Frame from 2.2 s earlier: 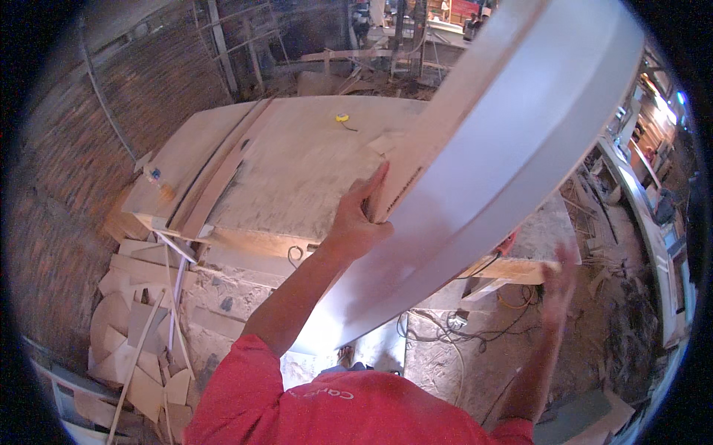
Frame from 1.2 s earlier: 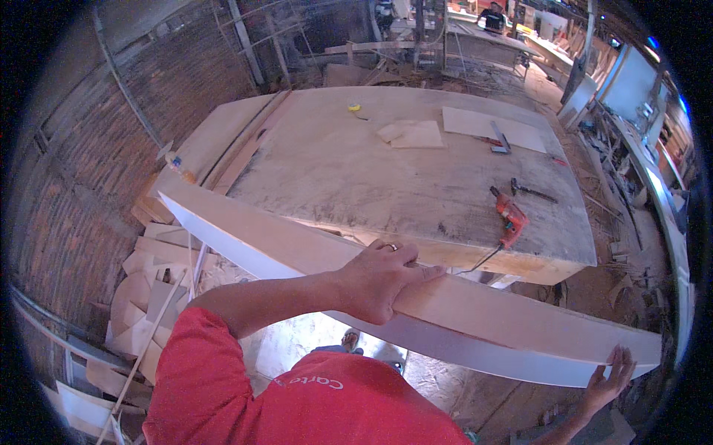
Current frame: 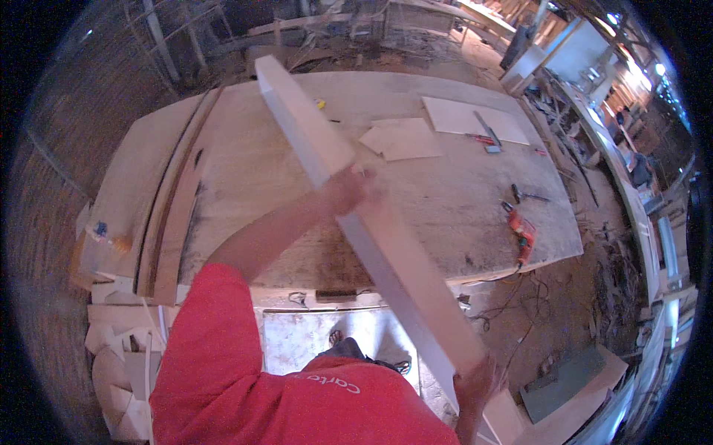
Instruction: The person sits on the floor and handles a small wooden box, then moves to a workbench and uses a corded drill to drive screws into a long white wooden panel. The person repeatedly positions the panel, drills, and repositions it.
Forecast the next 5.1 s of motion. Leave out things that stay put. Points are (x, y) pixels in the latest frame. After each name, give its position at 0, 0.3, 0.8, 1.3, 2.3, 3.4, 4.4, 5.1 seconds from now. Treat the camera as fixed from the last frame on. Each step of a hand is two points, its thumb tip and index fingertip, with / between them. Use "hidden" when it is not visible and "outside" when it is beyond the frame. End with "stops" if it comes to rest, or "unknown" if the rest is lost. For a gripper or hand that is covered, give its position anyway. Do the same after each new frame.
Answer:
long white and tan wooden panel: (373, 222) (362, 180) (354, 170) (388, 195) stops
red corded drill: (520, 228) (520, 228) (520, 228) (520, 228) (520, 228) (582, 244) (559, 311) (565, 286)
small metal screw: hidden hidden hidden hidden hidden (418, 274) (479, 301) (478, 290)
left hand: (362, 202)/(385, 186) (304, 216)/(291, 188) (243, 337)/(240, 336) (237, 261)/(233, 256) (262, 283)/(261, 278) (420, 281)/(418, 276) (470, 302)/(476, 300) (471, 294)/(472, 288)
right hand: (461, 375)/(489, 354) (413, 243)/(443, 219) (377, 188)/(408, 163) (521, 267)/(524, 256) (519, 272)/(524, 269) (584, 266)/(581, 259) (572, 336)/(582, 305) (581, 309)/(591, 274)

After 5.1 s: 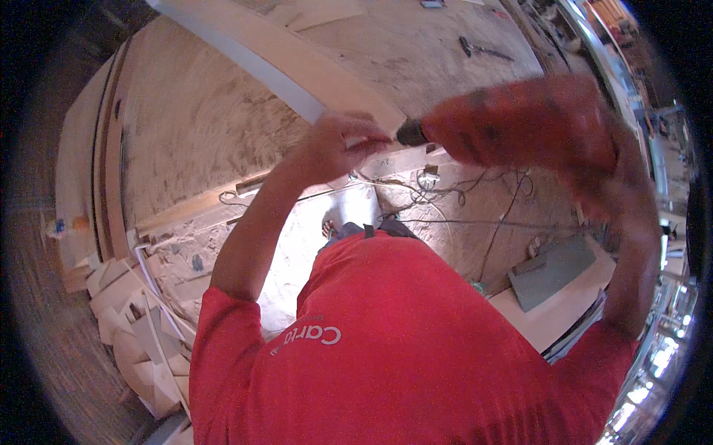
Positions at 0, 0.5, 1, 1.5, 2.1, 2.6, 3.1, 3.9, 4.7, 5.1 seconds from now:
red corded drill: (518, 125) (435, 81) (433, 84) (442, 85) (438, 85) (450, 87) (464, 91) (461, 76) (458, 81) (461, 84)
left hand: (380, 147)/(382, 139) (377, 136)/(380, 126) (375, 133)/(376, 130) (381, 132)/(380, 126) (371, 137)/(373, 131) (371, 140)/(373, 132) (379, 128)/(384, 87) (440, 89)/(440, 82) (439, 95)/(432, 91) (439, 98)/(430, 93)
right hand: (556, 169)/(565, 119) (502, 119)/(474, 53) (505, 119)/(478, 56) (506, 120)/(481, 57) (502, 112)/(478, 53) (492, 129)/(471, 59) (495, 143)/(469, 77) (473, 120)/(454, 64) (481, 117)/(459, 66) (476, 124)/(457, 74)

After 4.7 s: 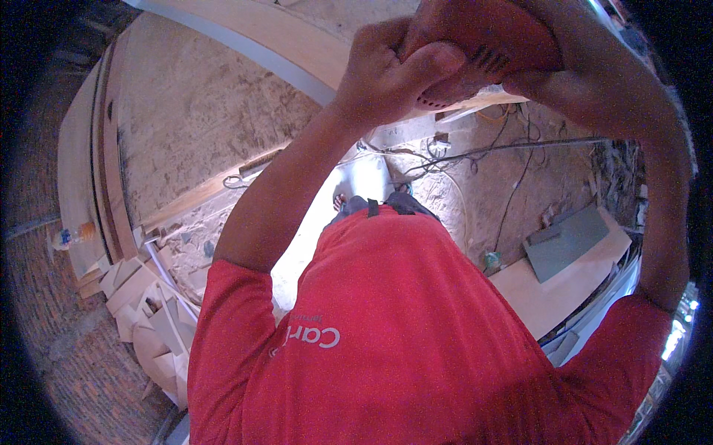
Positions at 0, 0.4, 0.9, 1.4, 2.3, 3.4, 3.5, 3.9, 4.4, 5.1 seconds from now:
long white and tan wooden panel: (262, 37) (262, 37) (262, 37) (262, 37) (262, 37) (254, 25) (248, 32) (243, 26) (258, 30) (258, 30)
red corded drill: (479, 44) (485, 48) (470, 61) (455, 64) (522, 57) (450, 44) (446, 49) (450, 58) (473, 119) (361, 188)
left hand: (459, 59)/(446, 55) (460, 63)/(445, 58) (418, 61)/(413, 59) (416, 65)/(417, 53) (387, 110)/(339, 59) (372, 125)/(357, 120) (372, 132)/(356, 126) (367, 138)/(348, 123) (297, 149)/(296, 145) (342, 222)/(348, 227)
right hand: (512, 86)/(482, 27) (507, 94)/(480, 35) (508, 94)/(479, 38) (509, 96)/(461, 37) (550, 92)/(558, 31) (459, 56)/(455, 63) (454, 63)/(452, 64) (460, 90)/(462, 80) (471, 156)/(474, 154) (397, 209)/(398, 186)

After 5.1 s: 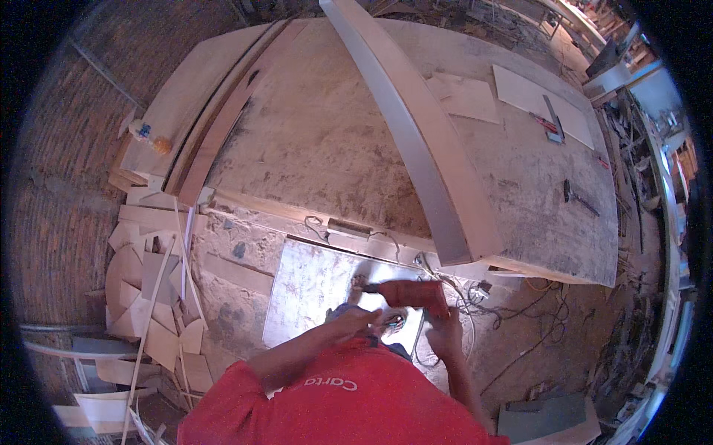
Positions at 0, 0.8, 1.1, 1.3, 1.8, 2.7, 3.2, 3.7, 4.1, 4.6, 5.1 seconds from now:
long white and tan wooden panel: (418, 128) (403, 104) (402, 104) (407, 106) (436, 140) (477, 171) (473, 161) (506, 178) (528, 200) (529, 208) (499, 185)
red corded drill: (414, 296) (304, 154) (298, 168) (301, 161) (294, 156) stops
left hand: (381, 313)/(381, 319) (313, 141)/(299, 141) (303, 152)/(285, 144) (302, 133)/(283, 127) (348, 159)/(343, 160) (430, 102)/(431, 121) (438, 93)/(440, 101) (490, 135)/(488, 135) (567, 212)/(564, 206) (579, 226)/(576, 220) (554, 251)/(552, 251)
right hand: (430, 327)/(442, 310) (448, 237)/(479, 215) (466, 231)/(510, 209) (461, 234)/(501, 208) (512, 296)/(540, 266) (564, 369)/(596, 332) (528, 253)/(549, 210) (592, 275)/(593, 243) (621, 287)/(624, 261) (629, 268)/(629, 241) (601, 268)/(609, 246)

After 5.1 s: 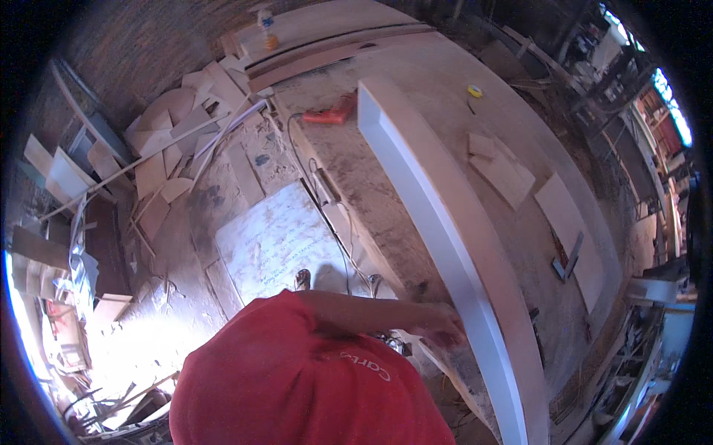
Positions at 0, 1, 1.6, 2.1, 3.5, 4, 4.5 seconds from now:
red corded drill: (338, 111) (338, 111) (349, 108) (340, 106) (348, 110) (348, 111) (351, 122)
left hand: (462, 341)/(463, 341) (246, 155)/(246, 156) (308, 110)/(314, 103) (316, 121)/(321, 119) (361, 77)/(365, 81) (368, 82)/(372, 85) (359, 87)/(362, 92)
right hand: (501, 416)/(525, 404) (335, 153)/(336, 160) (348, 115)/(343, 120) (335, 116)/(343, 122) (325, 131)/(350, 144) (324, 128)/(347, 143) (324, 137)/(356, 152)

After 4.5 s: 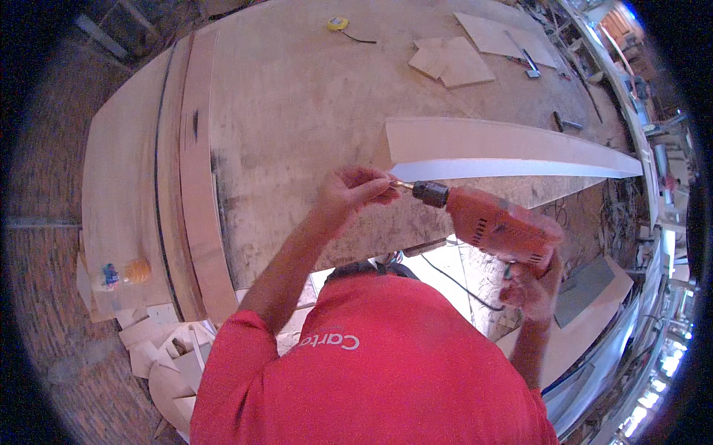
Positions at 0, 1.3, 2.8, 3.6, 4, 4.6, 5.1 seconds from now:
red corded drill: (501, 228) (451, 131) stops
small metal screw: (396, 182) (401, 146) stops
left hand: (384, 183)/(390, 180) (397, 153)/(398, 146) stops
right hand: (515, 265)/(530, 235) (499, 128)/(509, 84) (507, 142)/(500, 83) (507, 154)/(501, 89) (509, 158)/(497, 86) (505, 158)/(493, 84) (505, 154)/(488, 89)

